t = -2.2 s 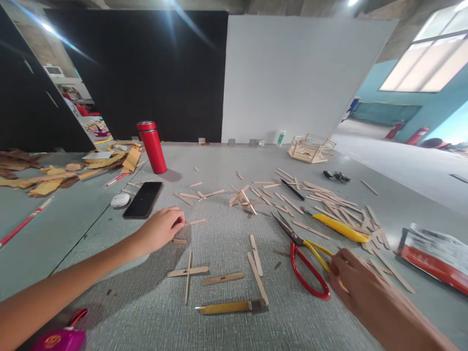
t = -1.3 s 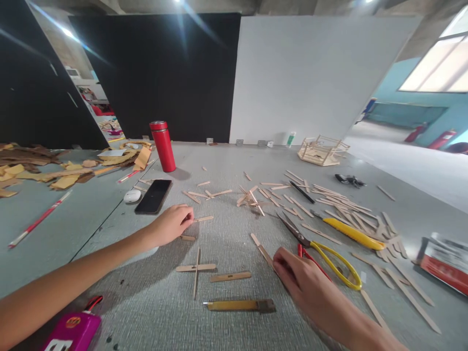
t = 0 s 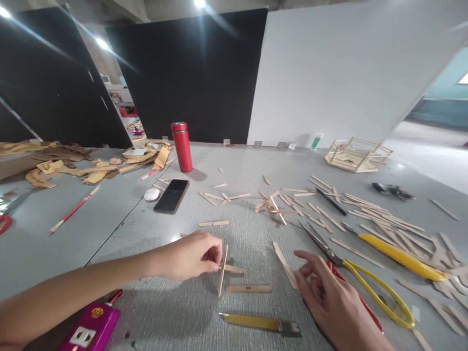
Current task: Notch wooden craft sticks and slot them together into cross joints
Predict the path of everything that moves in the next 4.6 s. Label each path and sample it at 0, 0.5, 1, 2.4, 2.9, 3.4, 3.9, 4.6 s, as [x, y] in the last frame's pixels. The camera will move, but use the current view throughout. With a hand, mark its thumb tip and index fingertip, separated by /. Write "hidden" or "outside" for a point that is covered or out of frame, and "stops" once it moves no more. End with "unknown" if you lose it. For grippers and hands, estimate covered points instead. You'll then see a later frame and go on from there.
cross of two slotted craft sticks: [223, 268] [251, 291] [252, 300] [221, 214] [209, 202] [217, 214] [257, 264] [256, 279]
notched wooden craft stick: [202, 242] [202, 242] [202, 242] [202, 242] [202, 242] [213, 241] [250, 226] [272, 258]
left hand: [216, 267]/[218, 270] [243, 289]/[250, 289] [253, 312]/[255, 304] [221, 223]/[223, 236] [205, 198]/[205, 215] [212, 209]/[211, 230] [251, 247]/[240, 279] [249, 269]/[247, 290]
right hand: [296, 271]/[293, 256] [279, 294]/[269, 283] [267, 297]/[252, 311] [251, 245]/[243, 245] [218, 247]/[211, 247] [220, 243]/[221, 240] [272, 216]/[265, 219] [276, 236]/[266, 246]

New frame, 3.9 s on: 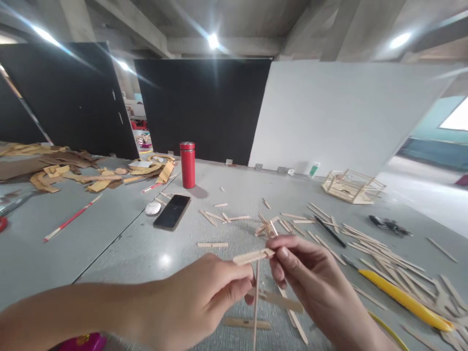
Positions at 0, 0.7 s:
cross of two slotted craft sticks: [257, 293] [258, 311]
left hand: [254, 276]/[242, 309] [250, 299]/[247, 322]
right hand: [274, 245]/[266, 247] [278, 266]/[268, 276]

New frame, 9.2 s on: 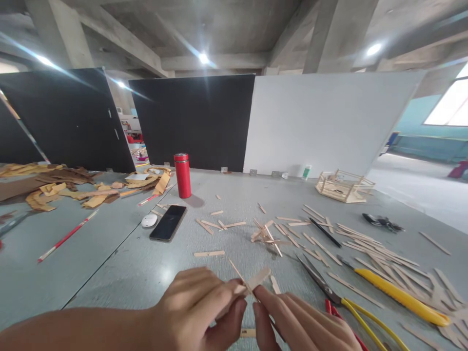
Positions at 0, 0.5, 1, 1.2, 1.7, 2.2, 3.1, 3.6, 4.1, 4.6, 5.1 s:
cross of two slotted craft sticks: [249, 288] [245, 290] [243, 294] [241, 287] [244, 291] [242, 294] [242, 305] [238, 302] [242, 309] [241, 307] [242, 305]
notched wooden craft stick: hidden hidden hidden [276, 242] [267, 269] [269, 277] [273, 306] [269, 302] [257, 321] [247, 316] [247, 314]
left hand: [234, 297]/[250, 297] [238, 294]/[236, 314] [240, 292]/[231, 318] [244, 274]/[241, 291] [243, 277]/[242, 292] [244, 279]/[240, 294] [252, 292]/[245, 309] [244, 287]/[242, 305] [254, 294]/[242, 315] [258, 302]/[240, 314] [256, 299]/[242, 307]

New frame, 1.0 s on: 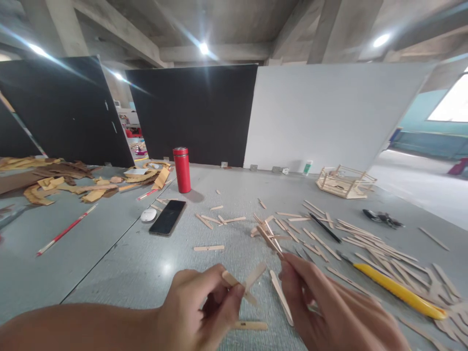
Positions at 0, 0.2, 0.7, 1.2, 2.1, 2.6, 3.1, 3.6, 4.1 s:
cross of two slotted craft sticks: [244, 290] [242, 283] [245, 286] [243, 290] [243, 301] [240, 298] [243, 305] [242, 303] [243, 301]
notched wooden craft stick: hidden [279, 237] [269, 265] [271, 273] [275, 303] [272, 299] [259, 317] [249, 312] [249, 310]
left hand: [241, 288]/[232, 313] [246, 270]/[241, 286] [245, 273]/[243, 287] [246, 275]/[241, 290] [254, 288]/[246, 304] [246, 283]/[243, 300] [256, 290]/[243, 310] [260, 299]/[240, 310] [258, 296]/[243, 303]

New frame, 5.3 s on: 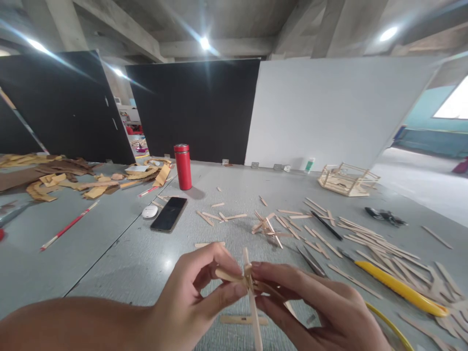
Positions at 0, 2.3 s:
cross of two slotted craft sticks: [250, 284] [251, 295]
notched wooden craft stick: [249, 281] [247, 294]
left hand: [250, 279]/[239, 280] [256, 303]/[254, 286]

